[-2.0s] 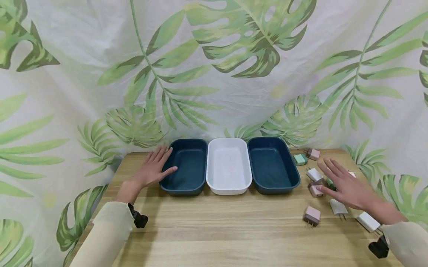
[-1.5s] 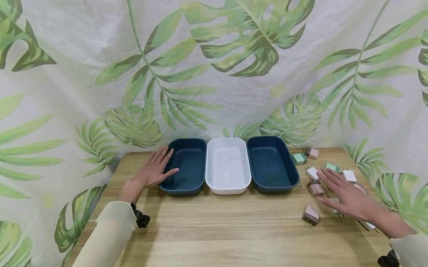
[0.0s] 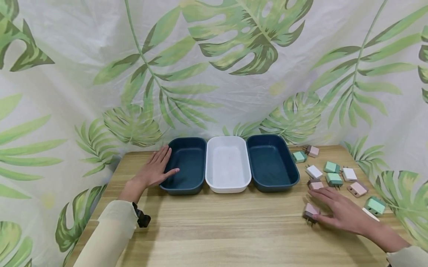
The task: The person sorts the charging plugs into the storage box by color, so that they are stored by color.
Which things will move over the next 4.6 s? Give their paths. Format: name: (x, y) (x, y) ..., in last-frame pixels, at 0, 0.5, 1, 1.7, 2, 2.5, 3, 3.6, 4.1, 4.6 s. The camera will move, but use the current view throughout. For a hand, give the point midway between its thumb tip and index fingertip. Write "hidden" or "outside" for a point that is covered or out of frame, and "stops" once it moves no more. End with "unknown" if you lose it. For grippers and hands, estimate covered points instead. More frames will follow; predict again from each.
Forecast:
pink charging plug: (310, 212) (310, 212) (311, 212) (311, 211) (311, 211) (303, 209) (289, 205) (271, 199) (256, 194) (241, 187)
right hand: (300, 203) (299, 206) (297, 208) (298, 209) (296, 208) (289, 207) (276, 204) (258, 198) (244, 194) (230, 188)

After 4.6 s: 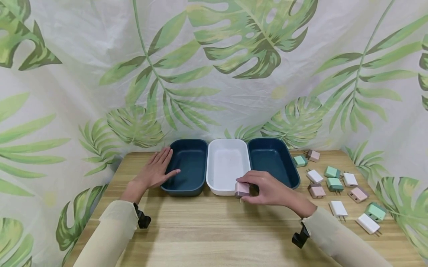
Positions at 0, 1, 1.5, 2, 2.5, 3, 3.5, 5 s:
pink charging plug: (242, 189) (221, 175) (212, 170) (205, 165) (201, 163) (199, 162) (199, 163) (197, 167)
right hand: (231, 190) (210, 175) (203, 169) (196, 165) (191, 162) (190, 162) (190, 162) (203, 163)

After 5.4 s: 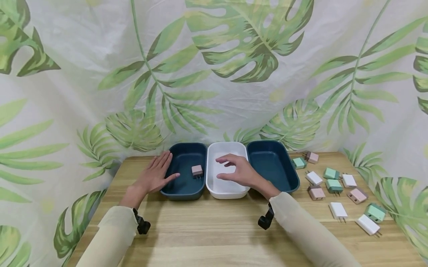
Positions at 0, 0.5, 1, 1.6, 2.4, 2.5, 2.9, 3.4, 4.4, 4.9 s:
right hand: (209, 168) (215, 175) (226, 179) (238, 183) (251, 188) (253, 188) (257, 189) (266, 188) (284, 186) (292, 186)

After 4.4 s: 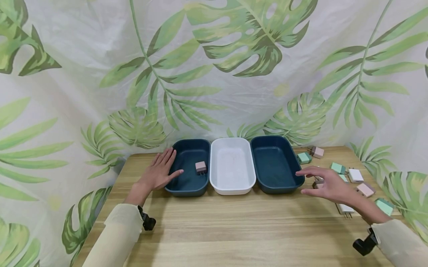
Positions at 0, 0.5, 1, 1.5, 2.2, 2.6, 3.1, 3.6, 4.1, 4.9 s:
pink charging plug: (319, 185) (319, 185) (319, 185) (319, 185) (321, 188) (321, 188) (322, 190) stops
right hand: (289, 182) (297, 182) (302, 183) (305, 184) (308, 185) (309, 186) (308, 188) stops

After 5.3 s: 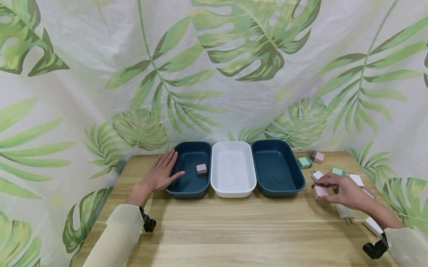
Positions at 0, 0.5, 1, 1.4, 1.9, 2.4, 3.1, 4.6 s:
pink charging plug: (320, 191) (317, 188) (311, 186) (306, 185) (299, 184) (291, 183) (277, 179) (251, 178)
right hand: (308, 190) (304, 186) (298, 185) (293, 184) (286, 182) (278, 181) (265, 178) (240, 178)

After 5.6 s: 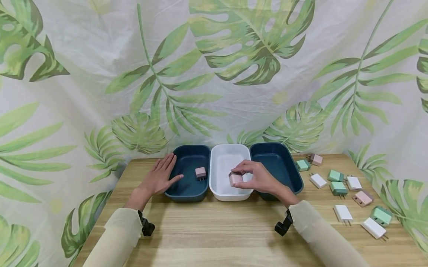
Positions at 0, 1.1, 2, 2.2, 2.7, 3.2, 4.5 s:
pink charging plug: (236, 179) (223, 178) (210, 177) (208, 177) (204, 177) (202, 178) (199, 189)
right hand: (225, 179) (211, 177) (200, 174) (198, 174) (193, 175) (191, 176) (196, 176)

